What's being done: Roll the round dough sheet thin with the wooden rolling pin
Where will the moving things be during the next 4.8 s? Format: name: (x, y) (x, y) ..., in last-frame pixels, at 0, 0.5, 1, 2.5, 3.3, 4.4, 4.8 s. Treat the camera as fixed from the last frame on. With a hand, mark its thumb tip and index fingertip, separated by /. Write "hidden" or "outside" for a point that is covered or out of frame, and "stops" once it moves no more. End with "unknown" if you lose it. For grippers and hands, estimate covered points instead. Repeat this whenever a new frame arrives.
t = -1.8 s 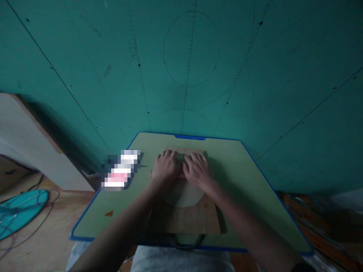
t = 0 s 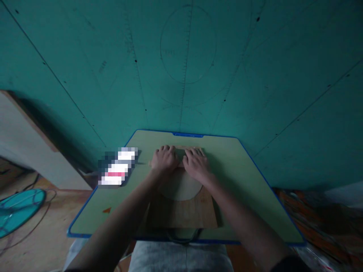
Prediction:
wooden rolling pin: (177, 165) (176, 156) (183, 160) (230, 175) (232, 189) stops
left hand: (175, 153)/(173, 152) (175, 141)/(176, 141) (162, 159)/(165, 153) (207, 197)/(204, 178) (143, 189)/(148, 183) stops
right hand: (185, 156)/(185, 151) (185, 144)/(184, 143) (195, 163)/(193, 160) (229, 173)/(228, 175) (263, 195)/(254, 187) unknown

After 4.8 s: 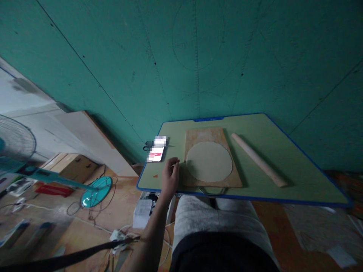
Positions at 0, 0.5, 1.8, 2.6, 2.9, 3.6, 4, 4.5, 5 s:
wooden rolling pin: (257, 159) (257, 159) (193, 160) (163, 145) (165, 148) (196, 176) (191, 172) (199, 158) (195, 164)
left hand: (178, 163)/(179, 161) (180, 165)/(180, 162) (198, 160)/(199, 160) (171, 144)/(172, 147) (176, 147)/(175, 149) (179, 182)/(177, 176) (185, 176)/(187, 166) (195, 146)/(191, 139) (193, 159)/(189, 149)

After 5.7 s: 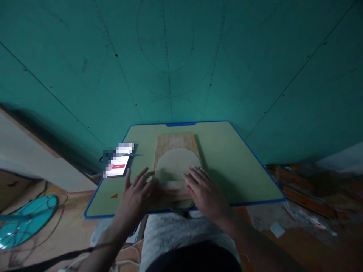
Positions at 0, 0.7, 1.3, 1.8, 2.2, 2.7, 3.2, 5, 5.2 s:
wooden rolling pin: (169, 188) (190, 160) (180, 167) (143, 153) (146, 154) (139, 163) (125, 171) (288, 211) (222, 198)
left hand: (152, 187)/(157, 181) (184, 153)/(182, 147) (164, 175)/(166, 172) (153, 159)/(151, 158) (155, 164)/(154, 162) (152, 170)/(149, 167) (141, 177)/(138, 174) (272, 234)/(262, 204) (196, 213)/(205, 195)
right hand: (187, 186)/(182, 176) (200, 148)/(198, 146) (214, 170)/(210, 152) (190, 146)/(189, 140) (193, 153)/(190, 145) (205, 157)/(201, 149) (214, 151)/(206, 148) (347, 169)/(320, 177) (255, 167)/(258, 168)

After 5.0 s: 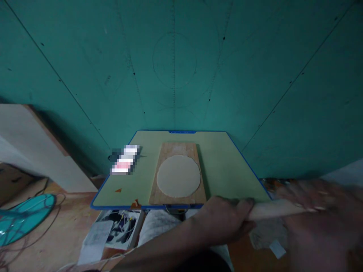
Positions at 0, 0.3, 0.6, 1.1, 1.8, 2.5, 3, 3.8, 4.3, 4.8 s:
wooden rolling pin: (269, 209) (215, 197) (190, 181) (191, 176) (191, 188) (173, 170) (175, 160) (179, 156) (179, 169) (180, 157)
left hand: (256, 230)/(250, 205) (191, 210)/(200, 195) (174, 184)/(179, 179) (189, 173)/(181, 161) (186, 205)/(183, 182) (176, 171)/(170, 159) (174, 156)/(168, 151) (177, 143)/(171, 142) (177, 170)/(175, 159) (183, 149)/(178, 145)
right hand: (311, 173)/(293, 179) (243, 170)/(246, 172) (213, 176)/(212, 182) (210, 165)/(209, 167) (214, 186)/(214, 191) (178, 171)/(179, 159) (178, 154)/(179, 149) (183, 144)/(183, 142) (187, 183)/(185, 166) (190, 150)/(193, 146)

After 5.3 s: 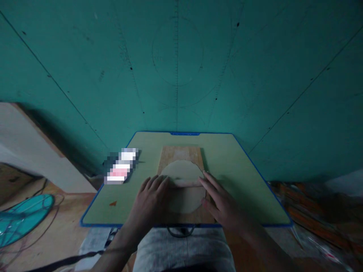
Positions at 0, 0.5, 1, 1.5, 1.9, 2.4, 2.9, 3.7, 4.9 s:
wooden rolling pin: (177, 184) (150, 176) (146, 176) (145, 177) (145, 175) (150, 176) (147, 174) (146, 172) (142, 169)
left hand: (164, 192)/(171, 181) (140, 188)/(142, 187) (136, 187)/(140, 187) (135, 188)/(140, 186) (133, 189)/(138, 186) (135, 191)/(140, 188) (133, 190)/(139, 188) (130, 192)/(136, 190) (125, 190)/(129, 199)
right hand: (202, 197)/(197, 177) (183, 177)/(180, 166) (174, 175)/(173, 166) (173, 173)/(173, 167) (173, 177)/(172, 165) (175, 175)/(174, 164) (174, 179)/(173, 167) (183, 194)/(179, 179) (162, 183)/(159, 177)

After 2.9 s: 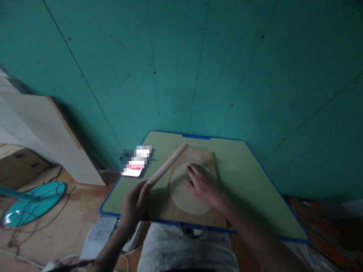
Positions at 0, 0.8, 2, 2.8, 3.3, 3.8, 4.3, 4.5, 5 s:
wooden rolling pin: (160, 172) (160, 170) (157, 167) (208, 184) (206, 193) (196, 199) (195, 197) (196, 191) (197, 174)
left hand: (148, 186)/(151, 185) (145, 187)/(149, 187) (141, 185)/(143, 194) (180, 202)/(182, 193) (172, 201)/(173, 197) (166, 195)/(167, 194) (167, 197)/(169, 191) (172, 193)/(175, 186) (195, 163)/(189, 154)
right hand: (185, 181)/(184, 168) (193, 196)/(189, 180) (174, 183)/(170, 176) (211, 183)/(204, 179) (240, 184)/(232, 180) (225, 197)/(222, 198) (221, 206)/(217, 197) (223, 199)/(217, 190) (213, 165)/(212, 160)

